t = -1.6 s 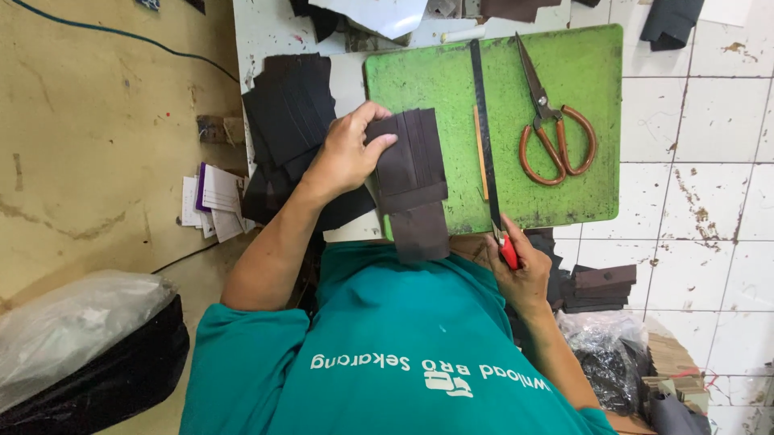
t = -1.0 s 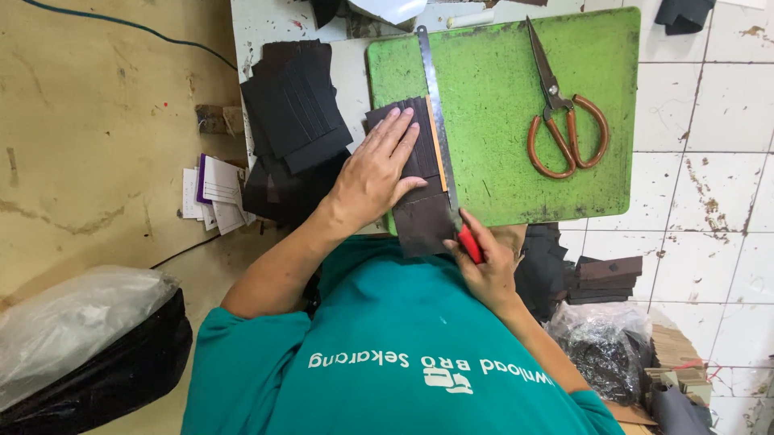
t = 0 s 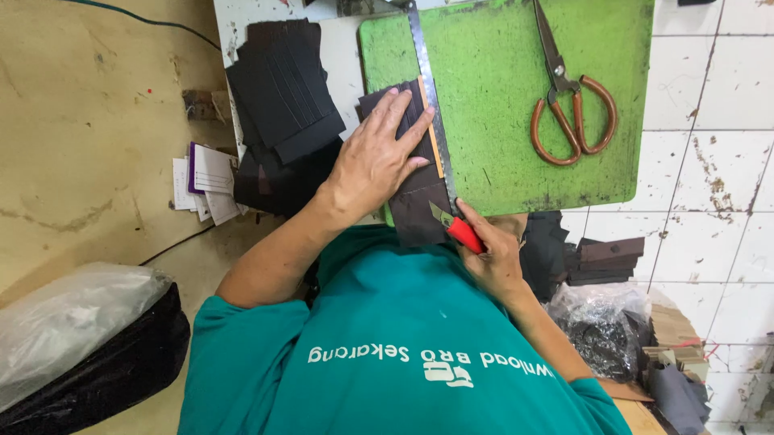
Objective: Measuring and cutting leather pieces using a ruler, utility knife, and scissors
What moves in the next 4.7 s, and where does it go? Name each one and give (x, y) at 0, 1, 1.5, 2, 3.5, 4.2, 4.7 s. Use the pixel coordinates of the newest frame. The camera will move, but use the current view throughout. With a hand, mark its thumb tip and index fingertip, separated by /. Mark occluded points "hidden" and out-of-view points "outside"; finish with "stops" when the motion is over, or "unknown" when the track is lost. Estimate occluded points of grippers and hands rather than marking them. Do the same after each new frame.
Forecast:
red utility knife: (463, 233) (463, 233) (462, 233) (458, 232) (465, 131) (460, 184) (474, 149)
left hand: (428, 160)/(433, 112) (428, 161)/(432, 111) (427, 160)/(429, 111) (425, 162)/(427, 108) (445, 177)/(436, 115) stops
right hand: (457, 237)/(455, 207) (455, 239)/(453, 204) (456, 238)/(456, 200) (459, 240)/(458, 210) (464, 169)/(476, 121) (456, 228)/(470, 188) (475, 195)/(486, 148)

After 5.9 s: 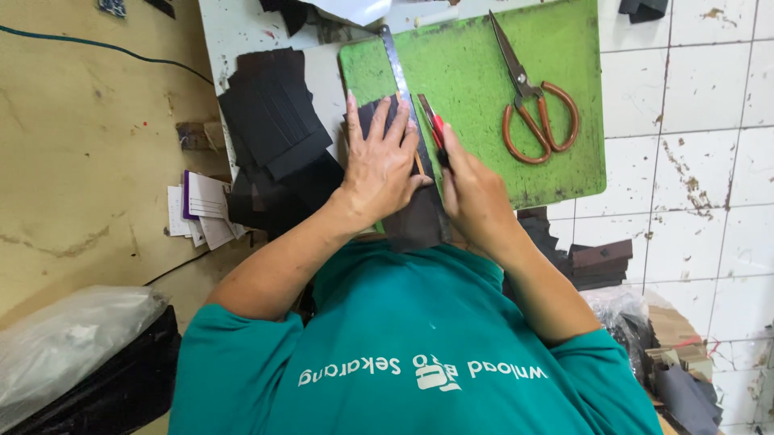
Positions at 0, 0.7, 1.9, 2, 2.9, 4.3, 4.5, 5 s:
brown leather wallet panel: (398, 175) (398, 177) (400, 167) (400, 163) (382, 150) (380, 158) stops
metal ruler with orange strip: (414, 130) (414, 132) (468, 77) stops
red utility knife: (438, 133) (456, 224) (487, 167) stops
scissors with brown handles: (528, 97) (528, 97) (528, 97) (528, 97) (473, 220) (456, 229) stops
left hand: (428, 182)/(415, 127) (432, 182)/(414, 122) (390, 177)/(373, 153) (415, 181)/(406, 163) (403, 167)/(395, 134) (400, 174)/(396, 148) stops
right hand: (446, 172)/(444, 126) (464, 267)/(465, 227) (441, 178)/(448, 173) (451, 173)/(452, 160) (463, 242)/(449, 210) (440, 256)/(437, 230) stops

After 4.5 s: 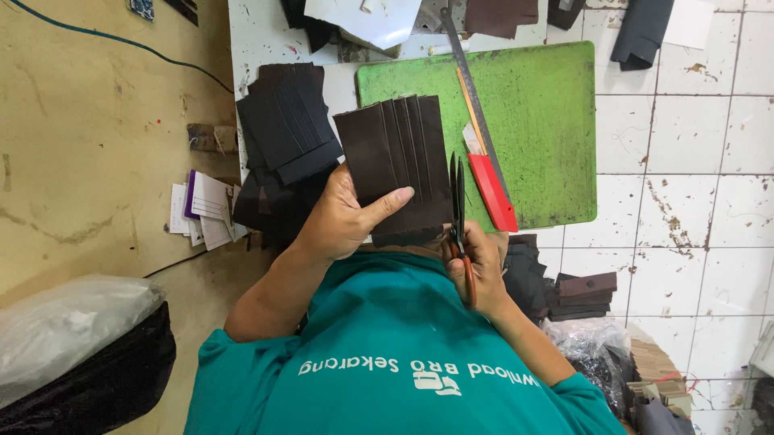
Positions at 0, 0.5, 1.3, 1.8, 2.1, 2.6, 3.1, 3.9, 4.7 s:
brown leather wallet panel: (394, 166) (396, 168) (394, 168) (392, 166) (384, 159) stops
scissors with brown handles: (461, 240) (458, 243) (457, 243) (456, 242) (456, 247) (453, 254) (467, 246) (455, 254) (453, 256)
left hand: (410, 184)/(408, 158) (411, 187)/(410, 161) (410, 184)/(410, 158) (407, 182)/(407, 157) (396, 178)/(392, 149) (400, 181)/(398, 152) (394, 180)/(391, 154) (394, 177)/(389, 150) (396, 175)/(393, 148)

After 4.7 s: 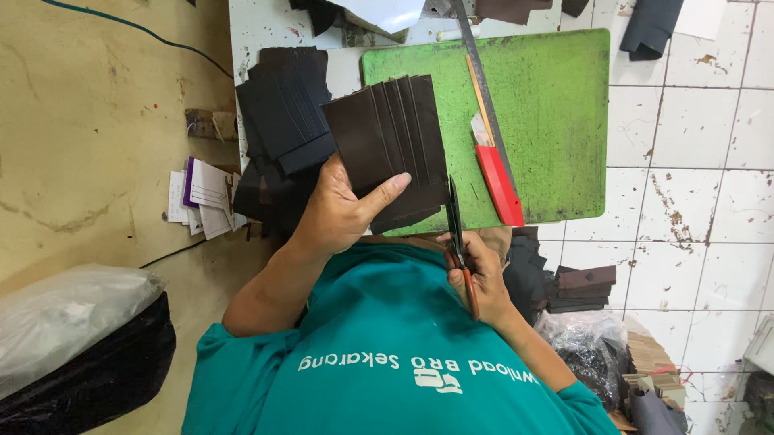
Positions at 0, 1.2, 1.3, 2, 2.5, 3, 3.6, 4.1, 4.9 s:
left hand: (404, 167)/(401, 139) (400, 172)/(398, 146) (403, 167)/(400, 140) (399, 166)/(396, 139) (411, 172)/(404, 146) (409, 180)/(406, 155) (408, 177)/(404, 152) stops

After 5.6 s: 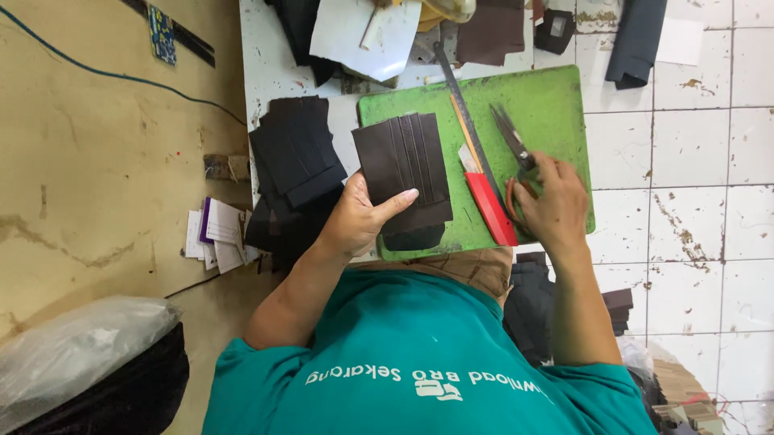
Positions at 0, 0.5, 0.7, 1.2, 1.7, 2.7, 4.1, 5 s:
brown leather wallet panel: (404, 175) (450, 165) (511, 106) (486, 53) (486, 53) (486, 53) (486, 53) hidden
black leather wallet panel: (296, 158) (296, 158) (296, 158) (296, 158) (296, 158) (299, 158) (396, 213) (393, 214)
metal ruler with orange strip: (467, 121) (467, 121) (467, 121) (467, 121) (466, 125) (462, 169) (414, 170) (409, 161)
red utility knife: (489, 203) (489, 203) (489, 203) (489, 203) (484, 189) (494, 249) (450, 263) (443, 262)
left hand: (421, 188)/(415, 163) (467, 170)/(460, 141) (429, 161)/(415, 127) (414, 164)/(424, 147) (422, 208)/(415, 211) (312, 173)/(270, 110) (408, 211)/(396, 164) (408, 199)/(408, 162)
right hand: (517, 188)/(531, 156) (475, 178)/(485, 144) (531, 93)/(549, 68) (468, 125)/(489, 116) (474, 204)/(502, 188) (472, 259)/(496, 271) (435, 262)/(443, 236) (434, 265)/(435, 240)

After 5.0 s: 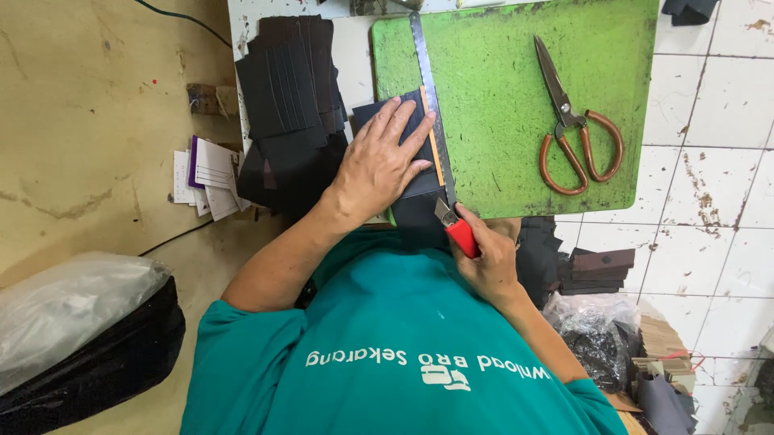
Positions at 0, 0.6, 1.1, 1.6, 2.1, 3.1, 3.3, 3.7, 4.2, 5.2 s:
red utility knife: (461, 234) (458, 235) (458, 236) (459, 235) (457, 233) (462, 133) (452, 117) (454, 151) (504, 199) (471, 227)
left hand: (430, 162)/(434, 117) (429, 162)/(433, 115) (429, 164)/(433, 117) (429, 162)/(433, 115) (449, 184)/(433, 114) (444, 187)/(437, 128) (442, 186)/(436, 128) (447, 186)/(434, 126) stops
right hand: (451, 236)/(455, 210) (449, 237)/(454, 209) (448, 238)/(454, 210) (449, 238)/(454, 211) (446, 238)/(458, 208) (460, 174)/(470, 131) (451, 160)/(460, 117) (458, 197)/(463, 155) (502, 244)/(517, 205) (487, 284)/(482, 231)

